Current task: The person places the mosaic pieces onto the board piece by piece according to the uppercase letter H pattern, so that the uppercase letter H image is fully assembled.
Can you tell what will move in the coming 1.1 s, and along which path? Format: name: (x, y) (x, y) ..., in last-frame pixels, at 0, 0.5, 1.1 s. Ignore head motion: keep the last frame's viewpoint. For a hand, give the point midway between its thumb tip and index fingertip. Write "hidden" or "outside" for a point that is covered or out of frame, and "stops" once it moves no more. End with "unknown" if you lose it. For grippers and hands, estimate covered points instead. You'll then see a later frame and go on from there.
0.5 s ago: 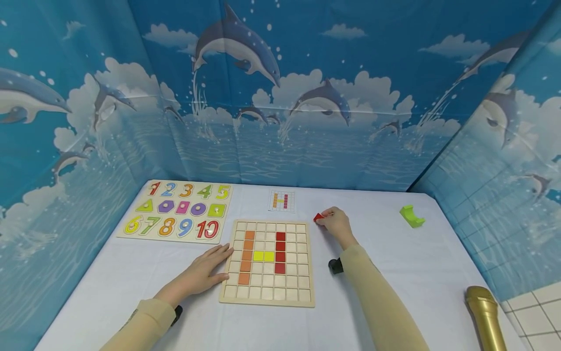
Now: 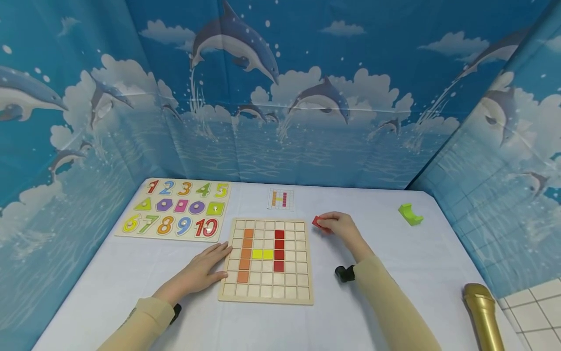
red square mosaic tile: (317, 223) (288, 261) hidden
right hand: (326, 220) (298, 260) unknown

